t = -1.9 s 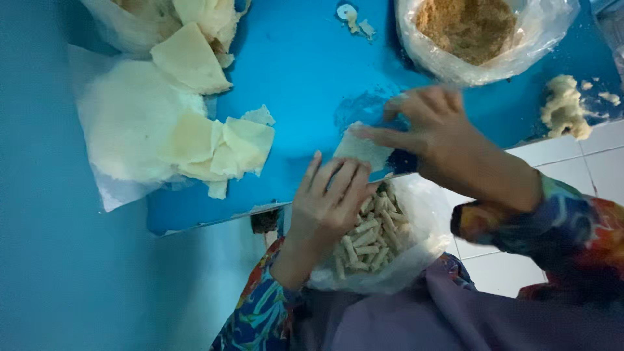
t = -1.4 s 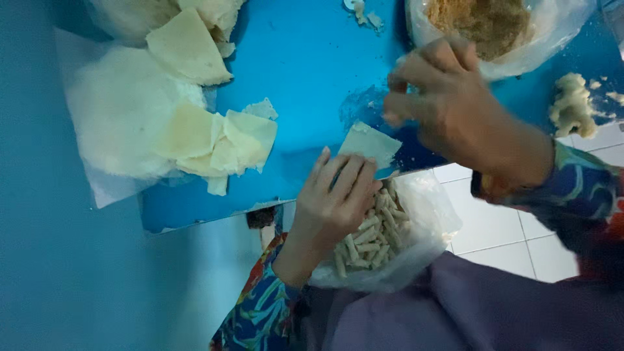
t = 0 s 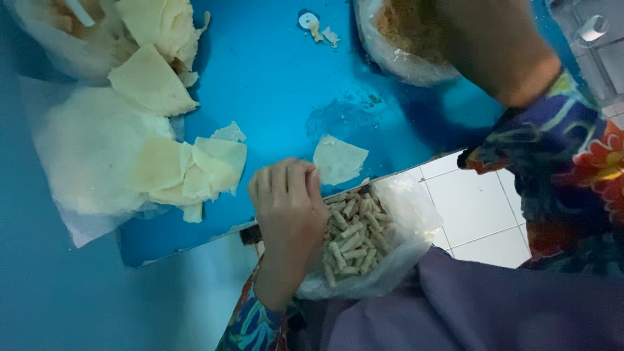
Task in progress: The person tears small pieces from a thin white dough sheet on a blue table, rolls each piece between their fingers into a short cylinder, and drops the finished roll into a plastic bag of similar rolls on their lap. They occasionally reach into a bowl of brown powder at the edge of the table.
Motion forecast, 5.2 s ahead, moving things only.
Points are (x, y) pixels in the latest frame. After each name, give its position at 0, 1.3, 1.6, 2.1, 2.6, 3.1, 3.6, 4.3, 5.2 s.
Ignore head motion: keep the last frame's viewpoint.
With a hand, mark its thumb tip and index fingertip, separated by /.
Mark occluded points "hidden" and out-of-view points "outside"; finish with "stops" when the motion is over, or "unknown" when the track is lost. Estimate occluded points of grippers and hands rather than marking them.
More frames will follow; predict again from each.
thin white dough wrapper piece: (338, 160) (329, 156) (338, 160) (335, 160) (329, 149) (327, 148) (328, 150) (314, 131) hidden
thin white dough wrapper piece: (221, 163) (221, 163) (221, 163) (221, 163) (221, 163) (221, 163) (221, 163) hidden (295, 161)
left hand: (316, 170)/(309, 169) (308, 181)/(308, 172) (311, 182)/(312, 171) (326, 188)/(325, 173) (317, 167)/(319, 157) (322, 164)/(320, 154) (318, 155)/(316, 151) (269, 141)/(245, 119) (276, 158)/(270, 151)
right hand: (438, 16)/outside (351, 173)/(324, 155) (365, 157)/(355, 115) (365, 162)/(339, 123) (342, 162)/(310, 121) (352, 155)/(321, 128) (349, 151)/(316, 115) (332, 135)/(301, 97) (319, 178)/(316, 99)

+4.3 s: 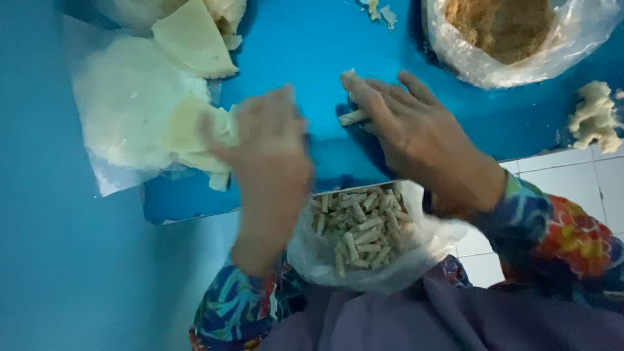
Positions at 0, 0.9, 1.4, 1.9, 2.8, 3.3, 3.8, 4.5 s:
thin white dough wrapper piece: hidden (334, 147) (376, 157) stops
left hand: (307, 120)/(287, 93) (315, 140)/(310, 132) (357, 184)/(359, 164) (362, 191)/(364, 166) stops
right hand: (375, 124)/(353, 79) (357, 168)/(370, 83) (588, 131)/(581, 89) unknown

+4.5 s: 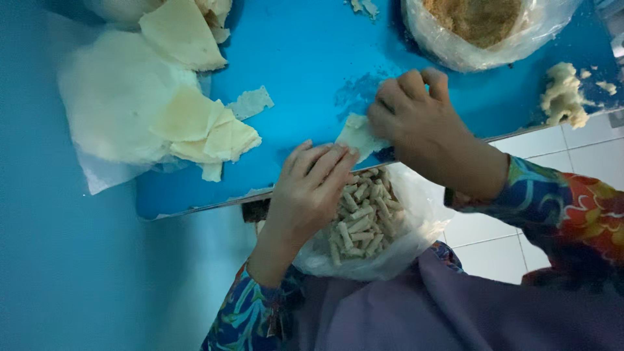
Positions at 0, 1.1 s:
right hand: (390, 129)/(381, 121) (464, 25)/(459, 4)

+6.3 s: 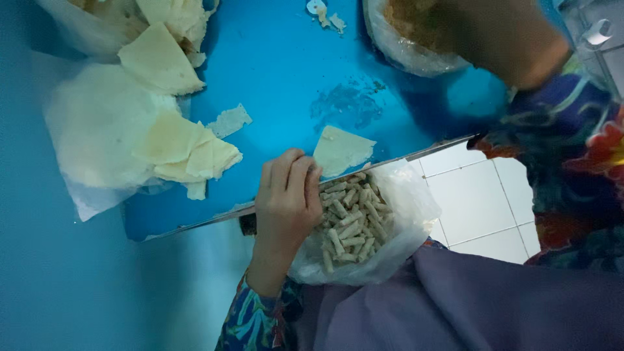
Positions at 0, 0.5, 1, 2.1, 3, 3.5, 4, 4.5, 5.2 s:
thin white dough wrapper piece: (342, 150) (342, 150) (342, 150) (339, 151) (334, 148) (333, 146) (330, 142) (333, 143) (333, 150)
left hand: (318, 168)/(311, 161) (317, 169)/(306, 159) (320, 174)/(304, 162) (317, 171)/(312, 167) (327, 179)/(330, 158) (321, 171)/(327, 156) (329, 168)/(329, 156) (326, 150)/(325, 149) (330, 159)/(324, 157)

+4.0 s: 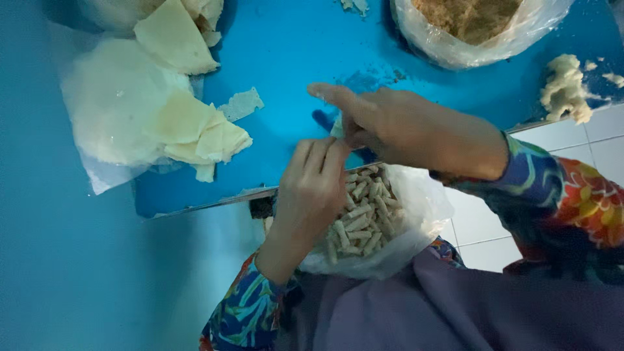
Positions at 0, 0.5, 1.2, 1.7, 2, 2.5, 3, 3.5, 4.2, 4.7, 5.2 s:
thin white dough wrapper piece: (342, 132) (346, 133) (345, 141) (346, 137) (341, 125) (355, 178) (369, 191) hidden hidden hidden hidden
thin white dough wrapper piece: (224, 140) (224, 140) (224, 140) (224, 140) (224, 139) (224, 136) (217, 135) (219, 133) (270, 120) (344, 131) (345, 140)
small stack of pale dough wrapper pieces: (219, 144) (219, 144) (219, 144) (219, 144) (222, 143) (225, 140) (218, 140) (218, 140) (230, 134) (237, 127) (237, 127)
left hand: (339, 159)/(340, 146) (338, 140)/(338, 139) (341, 150)/(335, 147) (348, 172)/(331, 139) (288, 138)/(261, 109) (197, 122)/(189, 124) (176, 123)/(168, 112) (189, 128)/(181, 111) (191, 127)/(197, 112) (338, 148)/(328, 105) (345, 147)/(337, 115)
right hand: (353, 142)/(320, 94) (364, 135)/(331, 93) (373, 145)/(335, 109) (374, 166)/(353, 129) (397, 133)/(351, 91) (376, 194)/(356, 155) (385, 191)/(363, 155) (267, 192)/(243, 129) (278, 119)/(272, 74) (363, 157)/(359, 87) (358, 174)/(371, 115)

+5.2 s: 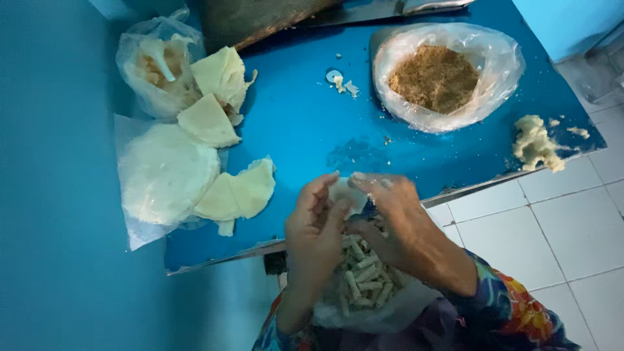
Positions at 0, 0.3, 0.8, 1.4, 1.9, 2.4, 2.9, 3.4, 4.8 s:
thin white dough wrapper piece: (346, 195) (344, 183) (349, 177) (355, 183) (355, 183) (355, 183) (355, 183) (355, 183) (341, 188)
left hand: (344, 202)/(337, 175) (344, 191)/(338, 161) (336, 191)/(321, 157) (344, 220)/(341, 203) (343, 218)/(343, 200) (345, 219)/(344, 198) (341, 218)/(342, 202) (343, 221)/(341, 203) (329, 202)/(322, 202)
right hand: (357, 225)/(360, 176) (368, 199)/(371, 134) (372, 179)/(374, 120) (603, 195)/(570, 165) (606, 149)/(565, 124) (581, 149)/(553, 128) (377, 181)/(336, 174) (378, 171)/(375, 165) (341, 205)/(323, 185)

